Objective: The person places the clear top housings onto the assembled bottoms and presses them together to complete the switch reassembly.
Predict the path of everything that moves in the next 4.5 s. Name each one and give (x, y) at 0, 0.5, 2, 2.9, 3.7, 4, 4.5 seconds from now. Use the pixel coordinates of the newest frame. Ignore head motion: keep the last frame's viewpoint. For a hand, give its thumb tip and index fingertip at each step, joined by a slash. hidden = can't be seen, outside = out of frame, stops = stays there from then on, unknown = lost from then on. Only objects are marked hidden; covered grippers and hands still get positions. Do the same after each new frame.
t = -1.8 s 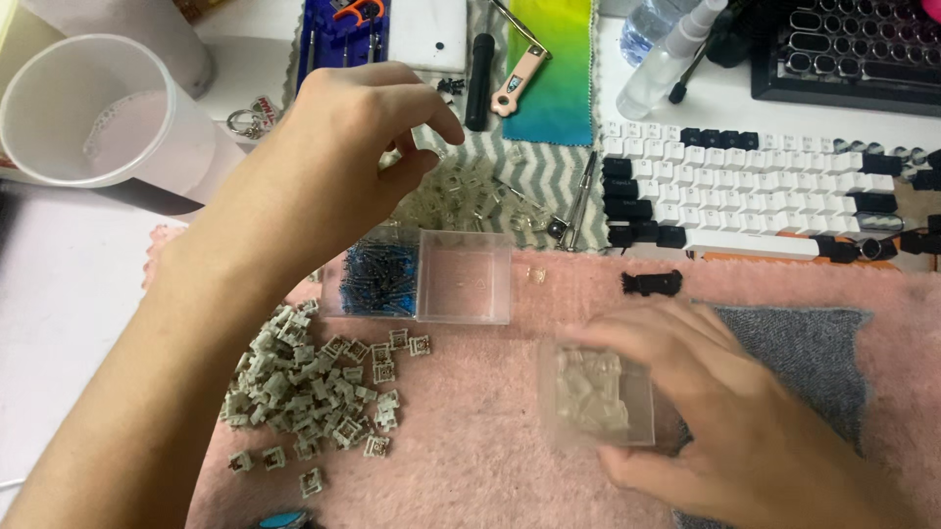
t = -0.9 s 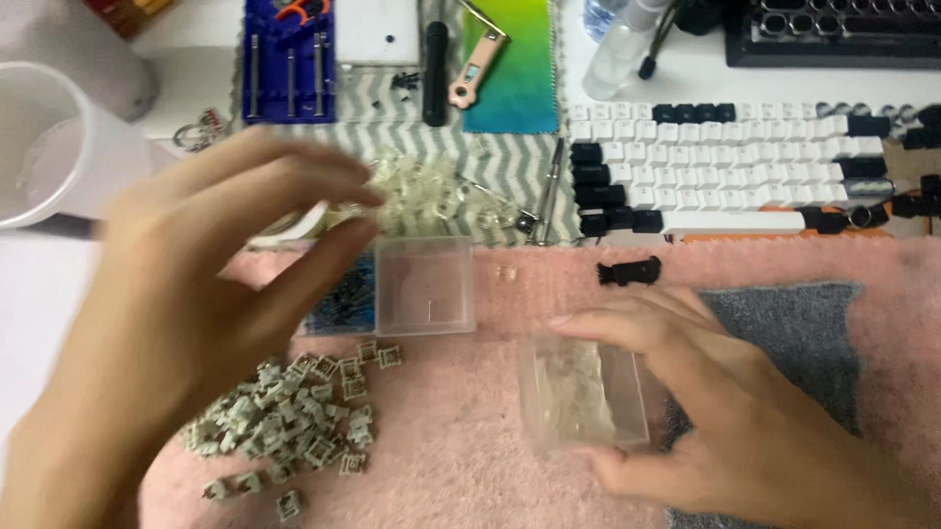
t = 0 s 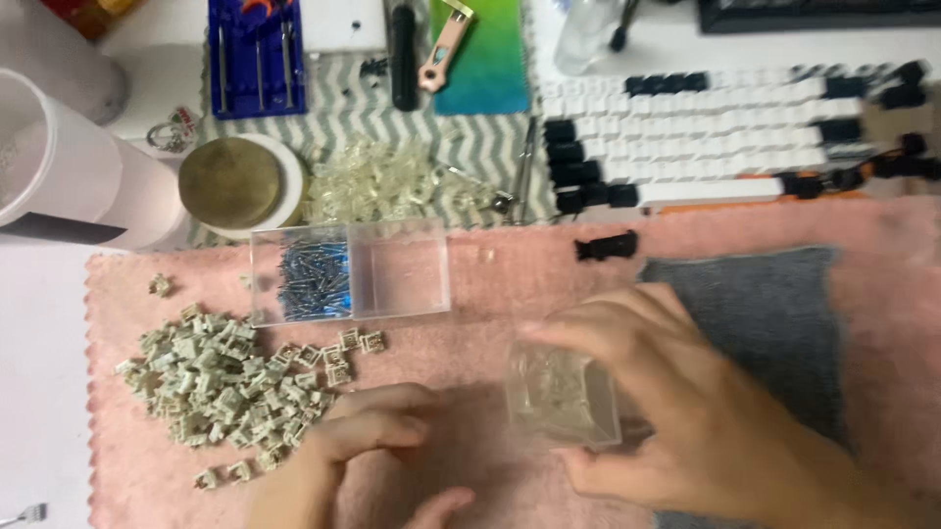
small clear plastic box: (563, 394) (583, 414) (568, 447) (559, 449) (564, 443) (566, 431) (550, 453)
bunch of clear switch top housings: (556, 392) (579, 414) (558, 447) (548, 447) (552, 442) (555, 428) (541, 448)
left hand: (471, 495)/(419, 430) outside/(478, 528) (315, 463)/(350, 410) outside outside outside outside/(468, 438)
right hand: (558, 456)/(531, 330) (575, 464)/(550, 354) (562, 516)/(542, 394) (550, 528)/(536, 396) (571, 508)/(545, 388) (568, 490)/(542, 389) (552, 513)/(520, 403)

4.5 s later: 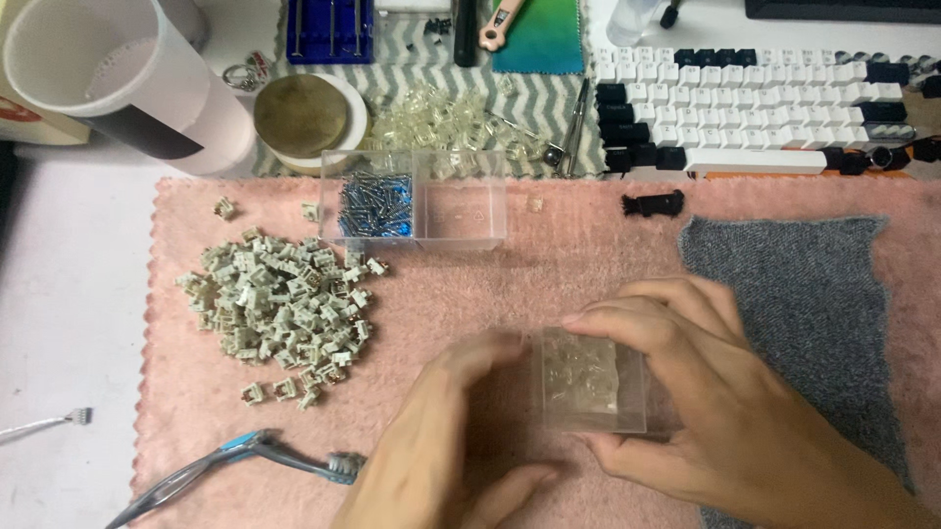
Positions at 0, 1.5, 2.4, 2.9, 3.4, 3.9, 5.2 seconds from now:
small clear plastic box: (591, 381) (594, 393) (576, 380) (578, 371) (435, 386) (300, 510) (805, 380)
gray cloth: (801, 338) (801, 338) (801, 338) (819, 407) outside outside (631, 472)
bunch of clear switch top housings: (582, 376) (594, 386) (573, 378) (579, 369) (437, 388) (304, 512) hidden
left hand: (556, 470)/(518, 351) (569, 440)/(534, 303) (542, 437)/(500, 308) (549, 432)/(494, 295) (433, 465)/(310, 313) outside/(27, 472) (761, 425)/(795, 277)
right hand: (587, 446)/(568, 324) (585, 496)/(573, 395) (798, 309)/(814, 279) (753, 258)/(757, 195) outside outside (729, 477)/(784, 366)

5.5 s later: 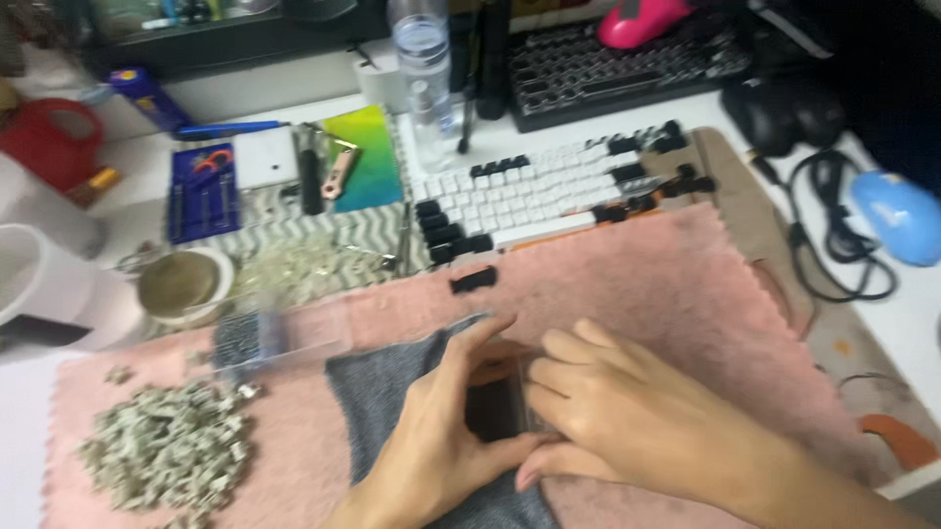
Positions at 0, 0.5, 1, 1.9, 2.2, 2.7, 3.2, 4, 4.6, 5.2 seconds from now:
small clear plastic box: (541, 394) (534, 400) (533, 403) (531, 397) (531, 395) (526, 387) (528, 386) (533, 396) (543, 400) (565, 397)
bunch of clear switch top housings: hidden hidden hidden hidden hidden hidden hidden (546, 413) (567, 410) (673, 301)
left hand: (550, 444)/(512, 319) (548, 452)/(512, 333) (540, 449)/(512, 332) (534, 449)/(515, 338) (535, 449)/(515, 338) (525, 455)/(514, 338) (531, 454)/(514, 341) (543, 461)/(518, 345) (556, 463)/(525, 343) (558, 455)/(524, 337)
right hand: (514, 486)/(556, 411) (498, 474)/(551, 417) (487, 468)/(535, 417) (516, 419)/(555, 432) (519, 415)/(560, 436) (511, 394)/(559, 430) (503, 386)/(558, 427) (510, 373)/(570, 420) (521, 370)/(585, 420) (637, 271)/(641, 305)

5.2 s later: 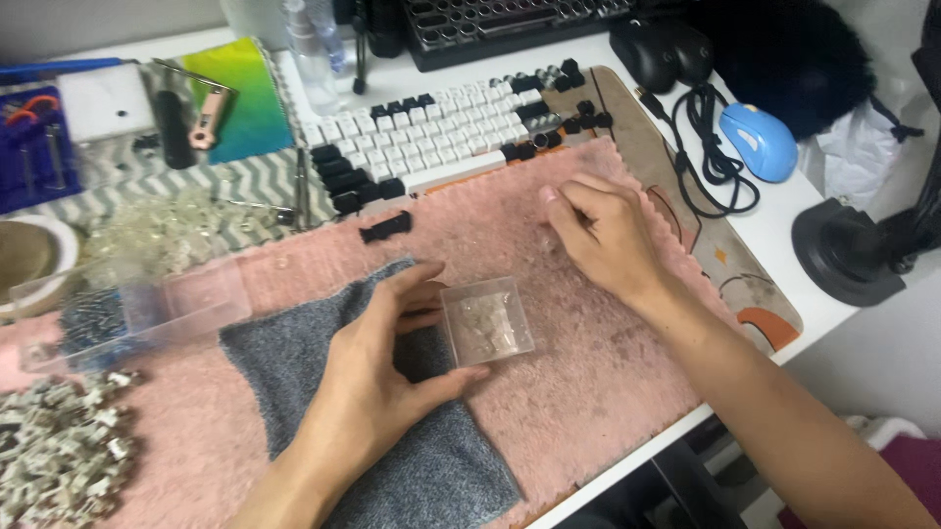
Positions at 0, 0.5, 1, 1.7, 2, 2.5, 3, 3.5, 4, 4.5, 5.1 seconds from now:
small clear plastic box: (487, 322) (485, 322) (487, 337) (483, 335) (480, 334) (483, 332) (484, 319) (474, 318) (465, 321) (458, 326) (459, 329)
bunch of clear switch top housings: (581, 217) (560, 244) stops
bunch of clear switch top housings: (490, 325) (488, 326) (487, 341) (486, 337) (481, 339) (488, 338) hidden hidden hidden hidden (466, 353)
left hand: (486, 379)/(441, 268) (483, 378)/(438, 266) (467, 385)/(443, 279) (467, 384)/(440, 278) (463, 387)/(439, 275) (462, 385)/(440, 274) (469, 378)/(435, 275) (431, 378)/(435, 273) (465, 369)/(436, 274) (462, 376)/(438, 273) (454, 370)/(440, 278)
right hand: (547, 195)/(553, 230) (557, 236)/(534, 228) (486, 411)/(511, 348) (484, 407)/(506, 332) (471, 427)/(494, 326) (473, 425)/(496, 314) (405, 423)/(447, 319) (408, 390)/(476, 351) (405, 369)/(465, 343) (411, 368)/(481, 358) (402, 385)/(479, 360)

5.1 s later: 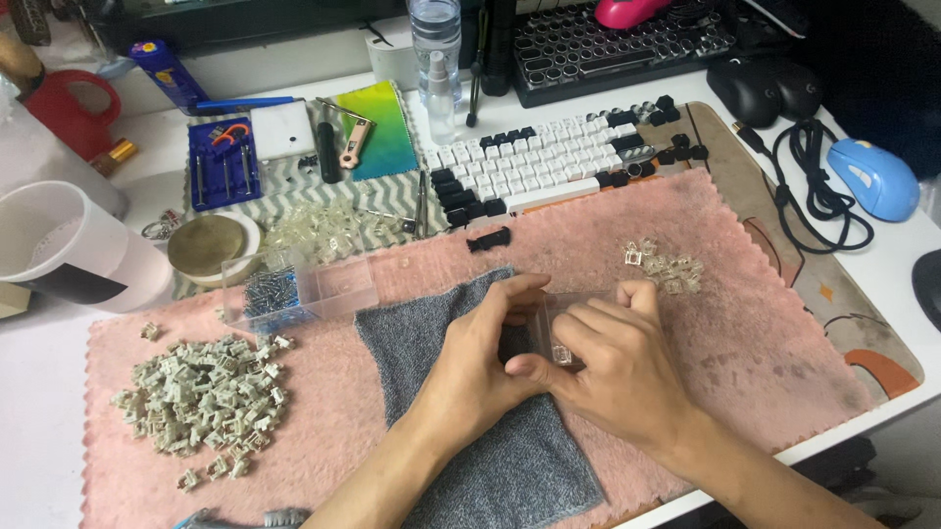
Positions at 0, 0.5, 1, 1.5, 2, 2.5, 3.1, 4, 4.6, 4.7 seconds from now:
small clear plastic box: (559, 331) (563, 325) (565, 333) (582, 328) (587, 331) (533, 328) (454, 369) (434, 361) (413, 346) (415, 349)
bunch of clear switch top housings: (563, 353) (578, 342) (589, 317) (708, 232) (677, 249) (660, 261) stops
left hand: (552, 366)/(545, 285) (561, 372)/(545, 283) (576, 380)/(543, 287) (579, 377)/(548, 284) (581, 378)/(551, 283) (534, 382)/(477, 279) (451, 416)/(406, 324) (436, 399)/(394, 330) (417, 374)/(359, 324) (416, 382)/(361, 326)
right hand: (510, 370)/(574, 361) (523, 334)/(584, 360) (531, 295)/(597, 334) (659, 211)/(692, 248) (633, 243)/(643, 245) (693, 214)/(633, 213) (502, 254)/(476, 220) (388, 296)/(378, 301) (369, 240)/(361, 223) (367, 247)/(353, 233)

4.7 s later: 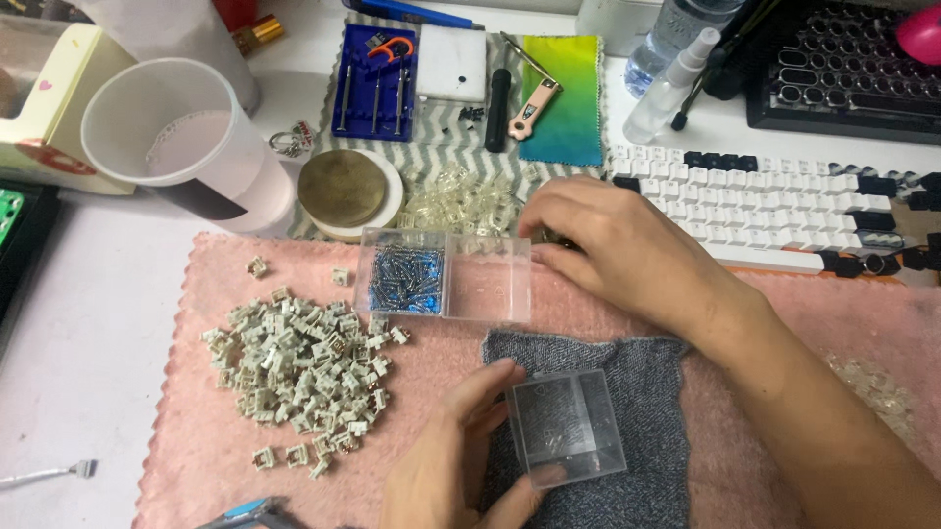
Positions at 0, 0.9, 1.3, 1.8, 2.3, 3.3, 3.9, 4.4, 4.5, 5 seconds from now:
pile of beige switch bottom housings: (296, 367) (296, 367) (296, 367) (296, 367) (296, 367) (310, 370) (308, 370) (324, 375) (326, 377) (332, 376)
few clear switch top housings: (544, 238) (548, 445) stops
left hand: (557, 470)/(504, 367) (506, 518)/(456, 409) (279, 293)/(306, 249) (293, 293)/(310, 302) (294, 291)/(319, 286) (293, 467)/(257, 297) (276, 470)/(268, 311) (336, 512)/(323, 290) (347, 510)/(340, 291) (355, 489)/(352, 322)
right hand: (527, 259)/(518, 237) (603, 470)/(562, 431) (549, 235)/(513, 190) (543, 264)/(536, 238) (583, 440)/(557, 428) (591, 311)/(560, 287) (600, 302)/(568, 279) (607, 289)/(577, 263) (609, 285)/(576, 261) (618, 285)/(584, 255)

